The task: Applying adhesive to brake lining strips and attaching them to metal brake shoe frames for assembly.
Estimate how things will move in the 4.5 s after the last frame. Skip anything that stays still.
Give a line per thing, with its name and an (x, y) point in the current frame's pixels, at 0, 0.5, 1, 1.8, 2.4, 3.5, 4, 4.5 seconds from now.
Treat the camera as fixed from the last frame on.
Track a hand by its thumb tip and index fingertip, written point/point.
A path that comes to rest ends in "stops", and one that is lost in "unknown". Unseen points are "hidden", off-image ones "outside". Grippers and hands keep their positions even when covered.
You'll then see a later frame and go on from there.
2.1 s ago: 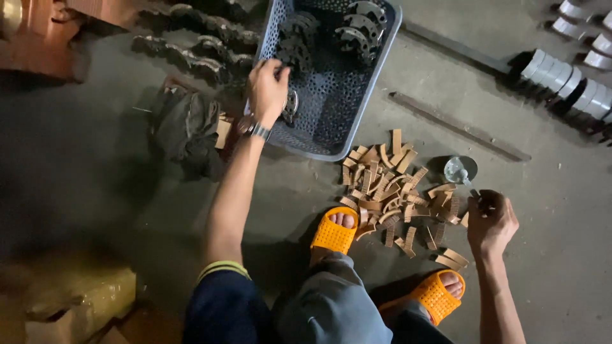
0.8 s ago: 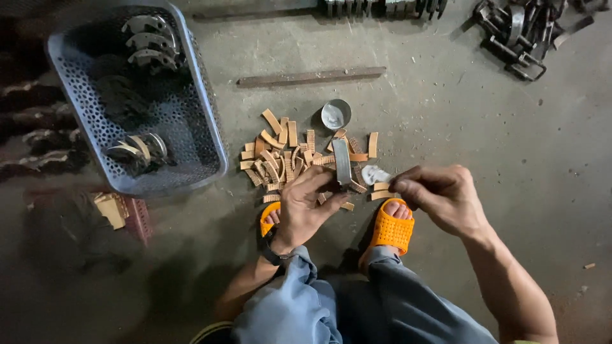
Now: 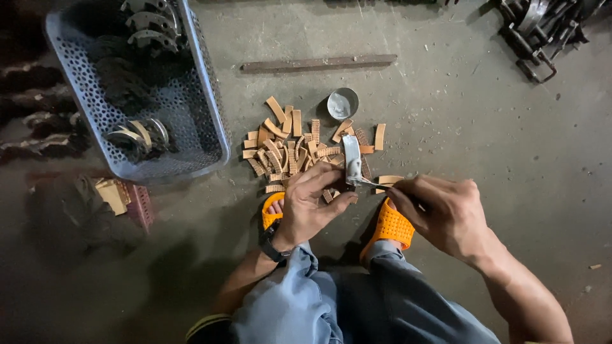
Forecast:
metal adhesive spatula: (373, 183) (375, 173) (383, 169) (384, 155) (369, 165) (372, 142) (369, 145) (391, 146)
curved metal brake shoe: (352, 159) (357, 166) (364, 177) (356, 174) outside outside stops
curved metal brake shoe: hidden hidden hidden hidden hidden (86, 90) (116, 88) (276, 150)
left hand: (360, 195)/(352, 181) (357, 199)/(351, 187) (352, 204)/(352, 192) (359, 203)/(362, 192) (297, 2)/outside (89, 85)/(78, 87) (140, 89)/(135, 94) (285, 179)/(286, 180)
right hand: (388, 192)/(387, 194) (390, 182)/(387, 186) (397, 172)/(398, 180) (407, 161)/(395, 160) (376, 179)/(374, 180) (379, 156)/(380, 149) (375, 159)/(376, 153) (399, 152)/(401, 152)

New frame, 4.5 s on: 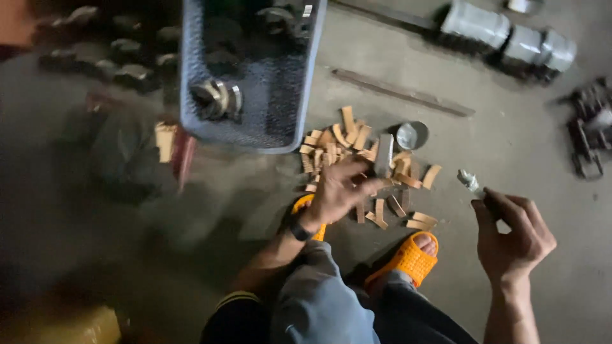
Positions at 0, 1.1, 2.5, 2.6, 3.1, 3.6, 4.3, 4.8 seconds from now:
metal adhesive spatula: (475, 187) (451, 216) (439, 217) (472, 187) (444, 188) (552, 93) (402, 195) (406, 194)
curved metal brake shoe: (383, 156) (462, 192) (452, 198) (455, 194) (413, 18) (428, 11) (434, 9) (434, 9)
curved metal brake shoe: hidden hidden hidden hidden hidden hidden (202, 52) (218, 57)
left hand: (384, 184)/(381, 185) (445, 223)/(434, 212) (424, 229)/(421, 222) (430, 221)/(427, 219) (405, 42)/(406, 33) (422, 33)/(418, 19) (216, 48)/(202, 44) (214, 63)/(217, 67)
right hand: (480, 194)/(486, 196) (466, 230)/(464, 231) (459, 222)/(452, 219) (478, 198)/(473, 196) (444, 204)/(440, 202) (546, 116)/(548, 107) (406, 208)/(408, 204) (411, 210)/(412, 204)

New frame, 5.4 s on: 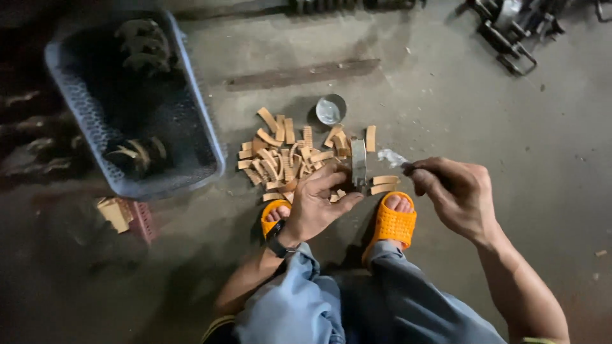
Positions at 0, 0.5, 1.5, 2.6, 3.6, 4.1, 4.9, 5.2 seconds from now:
metal adhesive spatula: (399, 162) (388, 170) (388, 175) (401, 137) (362, 162) (357, 153) (366, 144) (407, 133)
curved metal brake shoe: (359, 162) (374, 161) (373, 169) (367, 163) outside outside stops
curved metal brake shoe: hidden hidden hidden hidden hidden hidden (144, 133) (316, 150)
left hand: (366, 194)/(352, 185) (379, 192)/(371, 182) (366, 195)/(363, 187) (360, 194)/(364, 192) (294, 10)/(291, 11) (163, 129)/(172, 129) (155, 150)/(178, 169) (328, 177)/(321, 180)
right hand: (414, 168)/(408, 174) (404, 178)/(402, 183) (403, 181)/(402, 184) (412, 150)/(409, 149) (370, 178)/(369, 175) (367, 167)/(364, 162) (370, 156)/(377, 153) (423, 141)/(415, 149)

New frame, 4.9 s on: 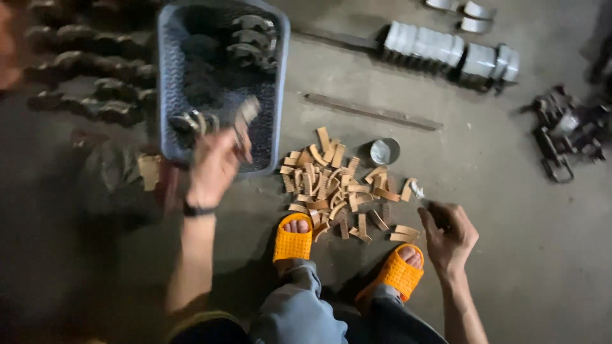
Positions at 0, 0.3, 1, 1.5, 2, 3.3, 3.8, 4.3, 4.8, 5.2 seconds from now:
metal adhesive spatula: (421, 195) (473, 202) (446, 219) (440, 233) (445, 228) (435, 197) (414, 198) (396, 193) (394, 194) (420, 181)
curved metal brake shoe: (246, 117) (402, 190) (446, 211) (445, 210) (446, 224) (378, 69) (383, 33) stops
curved metal brake shoe: hidden hidden hidden hidden hidden hidden hidden hidden (194, 44) (231, 123)
left hand: (239, 133)/(251, 156) (391, 214)/(384, 215) (428, 237)/(424, 222) (429, 238)/(423, 225) (419, 244)/(422, 232) (371, 91)/(367, 87) (373, 60)/(370, 52) (189, 79)/(184, 77) (213, 47)/(210, 54) (252, 147)/(258, 152)
right hand: (420, 207)/(428, 206) (487, 214)/(476, 218) (458, 229)/(453, 233) (453, 242)/(451, 245) (460, 236)/(458, 243) (438, 212)/(434, 215) (417, 214)/(413, 213) (402, 210)/(399, 207) (399, 211)/(396, 205) (427, 197)/(420, 197)

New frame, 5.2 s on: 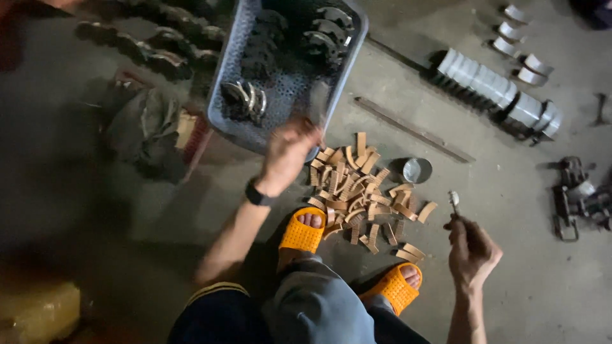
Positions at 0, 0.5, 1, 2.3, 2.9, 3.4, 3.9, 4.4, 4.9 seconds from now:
metal adhesive spatula: (455, 205) (476, 253) (474, 247) (474, 251) (491, 224) (429, 229) (429, 221) (401, 214) (445, 217)
curved metal brake shoe: (318, 103) (477, 228) (476, 227) (470, 253) (443, 173) (437, 57) stops
curved metal brake shoe: hidden hidden hidden hidden hidden hidden hidden (257, 54) (313, 119)
left hand: (317, 132)/(320, 138) (454, 256)/(456, 241) (456, 257)/(454, 241) (439, 266)/(441, 257) (426, 190)/(425, 187) (426, 75)/(425, 60) (365, 115)/(359, 121) (276, 72)/(262, 66) (319, 143)/(319, 144)
right hand: (459, 222)/(451, 220) (489, 262)/(480, 272) (489, 263)/(484, 264) (483, 261)/(477, 275) (490, 238)/(489, 235) (428, 243)/(426, 238) (429, 238)/(425, 233) (403, 232)/(403, 224) (450, 227)/(455, 223)

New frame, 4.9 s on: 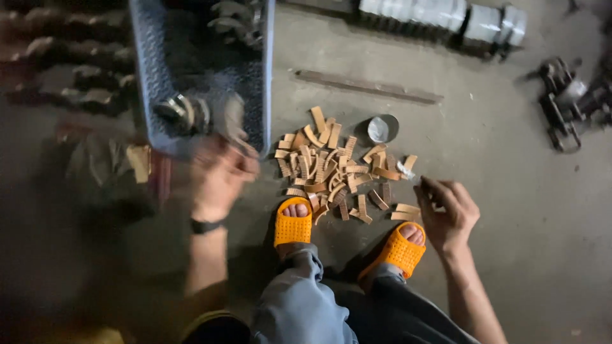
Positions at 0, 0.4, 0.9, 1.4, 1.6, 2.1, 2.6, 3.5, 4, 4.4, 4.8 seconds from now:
metal adhesive spatula: (411, 175) (452, 203) (444, 198) (438, 211) (443, 206) (446, 205) (425, 214) (406, 191) (390, 188) (378, 188) (398, 183)
curved metal brake shoe: (233, 119) (443, 179) (473, 186) (467, 188) (465, 195) (458, 207) (446, 192) outside outside stops
curved metal brake shoe: hidden hidden hidden hidden hidden hidden hidden hidden hidden (185, 48) (183, 79)
left hand: (249, 142)/(251, 143) (415, 211)/(410, 201) (435, 217)/(427, 206) (427, 218)/(419, 207) (423, 220)/(420, 208) (409, 226)/(414, 217) (404, 223)/(414, 208) (350, 23)/(347, 28) (201, 80)/(201, 88) (194, 56)/(203, 63) (194, 104)/(195, 121)
right hand: (420, 184)/(422, 179) (472, 212)/(462, 221) (458, 209)/(451, 212) (454, 221)/(448, 221) (456, 213)/(451, 217) (458, 212)/(458, 228) (446, 216)/(443, 208) (412, 208)/(408, 205) (396, 206)/(392, 200) (383, 207)/(382, 198) (404, 196)/(404, 195)

